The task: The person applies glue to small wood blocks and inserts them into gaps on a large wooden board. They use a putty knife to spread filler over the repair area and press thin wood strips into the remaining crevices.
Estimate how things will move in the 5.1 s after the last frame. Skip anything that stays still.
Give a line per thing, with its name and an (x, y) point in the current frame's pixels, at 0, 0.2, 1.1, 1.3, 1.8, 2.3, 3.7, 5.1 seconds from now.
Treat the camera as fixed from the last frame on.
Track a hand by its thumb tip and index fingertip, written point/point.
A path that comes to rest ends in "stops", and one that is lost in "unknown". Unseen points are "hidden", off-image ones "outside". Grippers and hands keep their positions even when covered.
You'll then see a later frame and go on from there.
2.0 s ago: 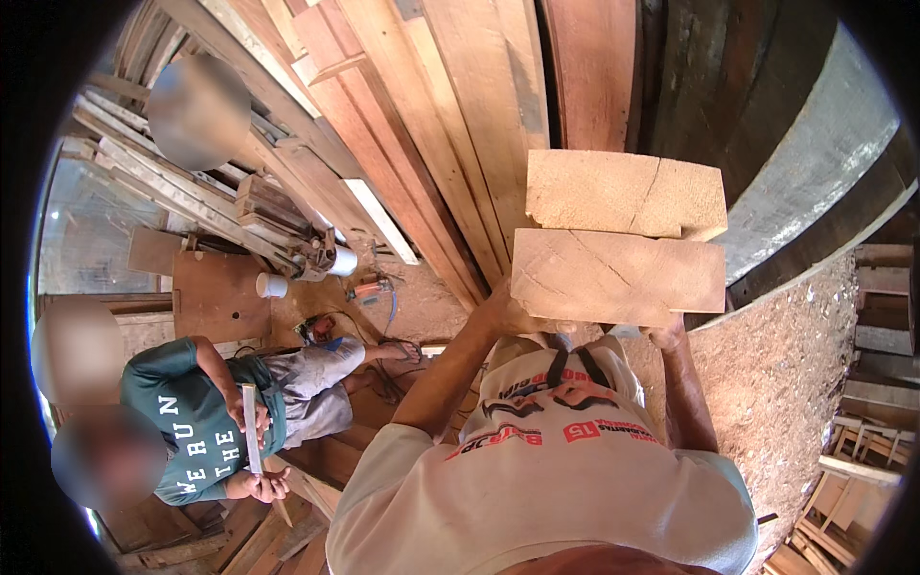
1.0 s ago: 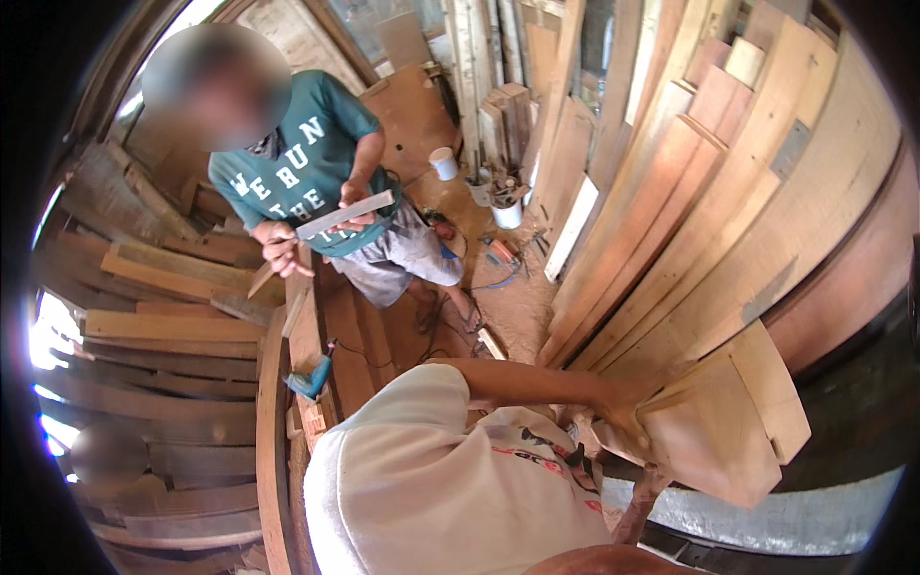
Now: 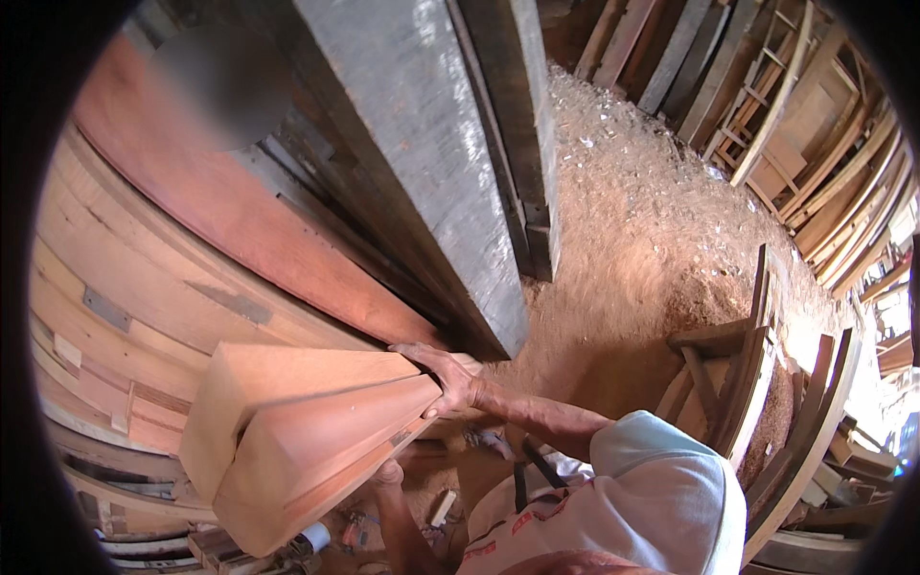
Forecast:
large wooden board with patch: (331, 453) (339, 423) (753, 180) (774, 139) (792, 91) (823, 100) (902, 272) hidden
plain wooden plank: (295, 381) (293, 317) (757, 78) (779, 52) (805, 50) (845, 79) (901, 272) hidden
left hand: (387, 466)/(349, 429) (400, 453)/(362, 412) (750, 227)/(748, 224) (762, 176)/(759, 160) (793, 105)/(775, 96) (819, 106)/(804, 97) (894, 244)/(894, 255) (915, 297)/(913, 304)
right hand: (425, 423)/(400, 346) (461, 416)/(436, 336) (796, 245)/(768, 212) (795, 203)/(774, 186) (800, 136)/(787, 136) (824, 136)/(810, 131) (886, 279)/(886, 290) (910, 330)/(908, 339)

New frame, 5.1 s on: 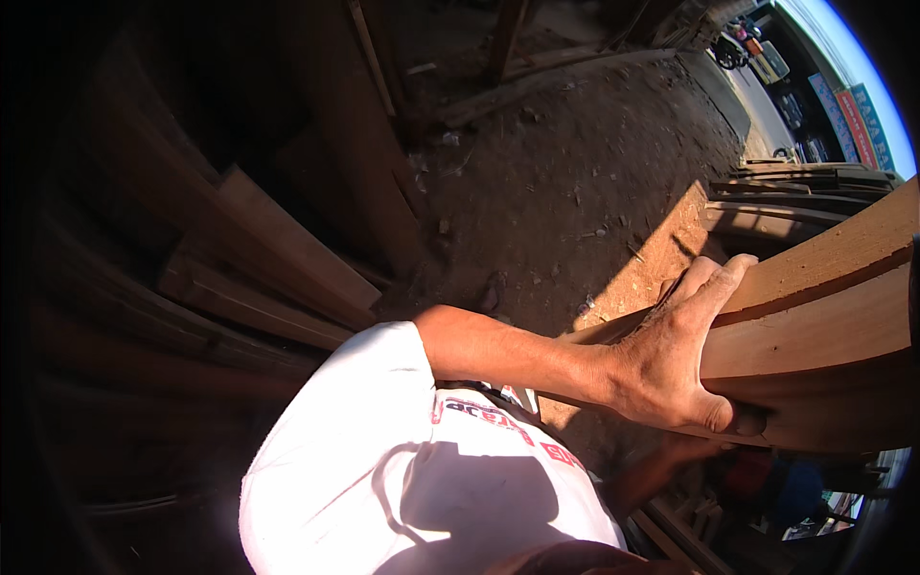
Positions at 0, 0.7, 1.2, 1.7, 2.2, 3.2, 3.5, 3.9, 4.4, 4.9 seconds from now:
large wooden board with patch: (791, 359) (721, 16) outside outside outside outside outside outside outside outside
plain wooden plank: (798, 270) outside outside outside outside outside outside outside outside outside
left hand: (730, 447)/(733, 258) (695, 13)/outside outside outside outside outside outside outside outside outside
right hand: (731, 428)/(736, 390) (727, 70)/(720, 66) outside outside outside outside outside outside outside outside

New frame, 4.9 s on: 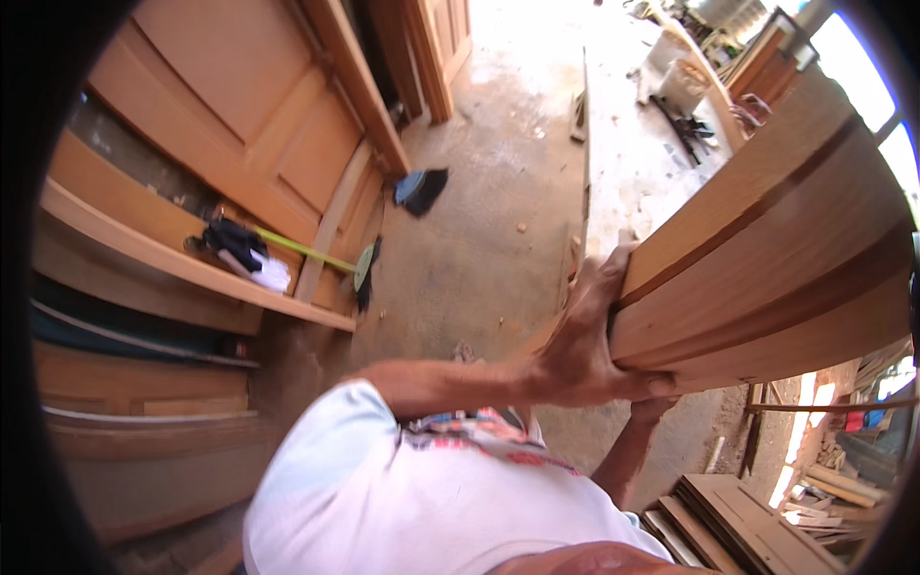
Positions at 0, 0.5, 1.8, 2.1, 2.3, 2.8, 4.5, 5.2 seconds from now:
large wooden board with patch: (747, 316) (688, 183) (403, 75) (322, 77) (306, 67) (266, 86) (332, 97) (343, 119)
plain wooden plank: (719, 201) (627, 96) (367, 44) (290, 38) (254, 49) (212, 67) (250, 92) (250, 92)
left hand: (665, 391)/(634, 235) (591, 230)/(564, 123) (374, 89)/(334, 76) (327, 98)/(295, 96) (311, 77)/(274, 82) (275, 87)/(248, 97) (338, 130)/(323, 124) (341, 163)/(343, 158)
right hand: (649, 377)/(662, 355) (641, 289)/(641, 271) (389, 103)/(384, 104) (344, 91)/(341, 95) (328, 76)/(328, 92) (293, 81)/(301, 100) (352, 92)/(350, 109) (374, 106)/(380, 109)

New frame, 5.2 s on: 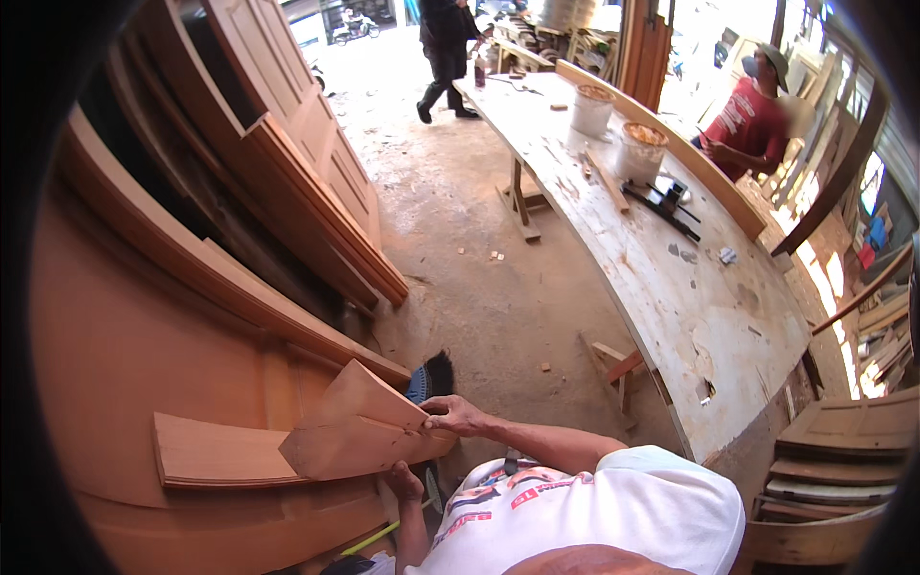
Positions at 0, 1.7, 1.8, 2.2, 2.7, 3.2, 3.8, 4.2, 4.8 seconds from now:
large wooden board with patch: (377, 428) (429, 445) (429, 446) (536, 443) (558, 392) (551, 331) (658, 225) (719, 238) (653, 299)
left hand: (403, 464)/(393, 450) (460, 467)/(444, 452) (463, 470)/(448, 454) (507, 456)/(485, 435) (518, 409)/(494, 392) (520, 335)/(512, 329) (626, 233)/(609, 247) (637, 229)/(636, 167) (562, 278)/(546, 274)
right hand: (422, 425)/(415, 409) (625, 525)/(624, 537) (620, 518)/(616, 532) (593, 470)/(585, 478) (537, 420)/(535, 399) (535, 382)/(538, 359) (580, 334)/(583, 319) (687, 279)/(684, 264) (694, 314)/(689, 307)

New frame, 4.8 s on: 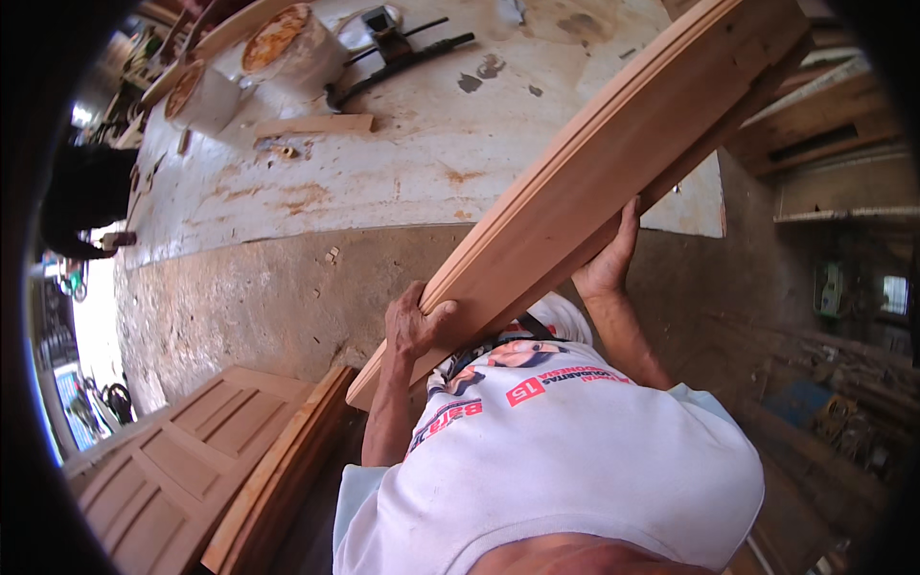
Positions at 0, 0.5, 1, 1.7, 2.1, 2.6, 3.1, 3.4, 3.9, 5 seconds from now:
large wooden board with patch: (561, 208) (542, 270) (439, 282) (396, 251) (425, 230) (429, 220) (415, 217) (367, 208) (364, 199) (393, 189)
left hand: (460, 302)/(432, 296) (422, 293)/(392, 279) (393, 268)/(376, 254) (343, 227)/(331, 215) (334, 219)/(323, 202) (323, 274)/(333, 200) (319, 258)/(338, 192) (312, 246)/(333, 177) (319, 235)/(338, 165) (382, 235)/(409, 163)
right hand: (639, 202)/(609, 176) (615, 279)/(595, 256) (570, 306)/(562, 277) (509, 270)/(508, 247) (504, 266)/(497, 239) (503, 256)/(492, 233) (502, 250)/(490, 227) (504, 235)/(494, 212) (512, 221)/(502, 208) (506, 250)/(487, 231)

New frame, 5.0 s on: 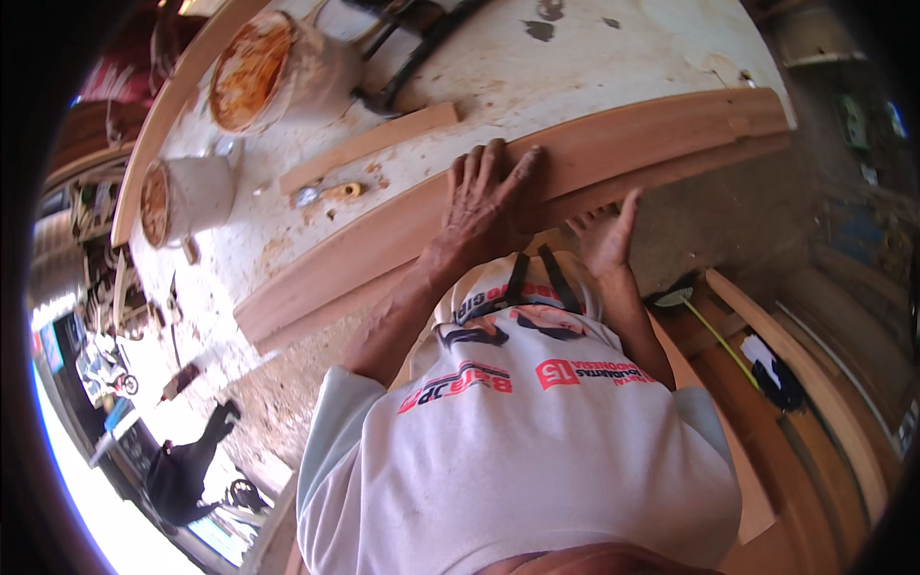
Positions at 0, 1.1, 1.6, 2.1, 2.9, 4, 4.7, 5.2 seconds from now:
large wooden board with patch: (525, 180) (404, 235) (406, 228) (412, 223) (392, 249) (446, 205) stops
small flat wood block: (179, 317) (179, 317) (179, 317) (179, 317) (184, 322) (332, 231) (631, 174) (644, 184)
left hand: (528, 228)/(535, 150) (387, 284)/(367, 221) (396, 278)/(371, 216) (393, 288)/(357, 247) (191, 303)/(185, 312) (331, 284)/(314, 260) (593, 198)/(603, 180) (600, 218)/(613, 172)
right hand: (641, 194)/(596, 179) (426, 134)/(403, 110) (434, 133)/(414, 104) (419, 204)/(414, 172) (445, 155)/(460, 148) (419, 225)/(431, 174) (644, 170)/(653, 169) (664, 177)/(669, 174)

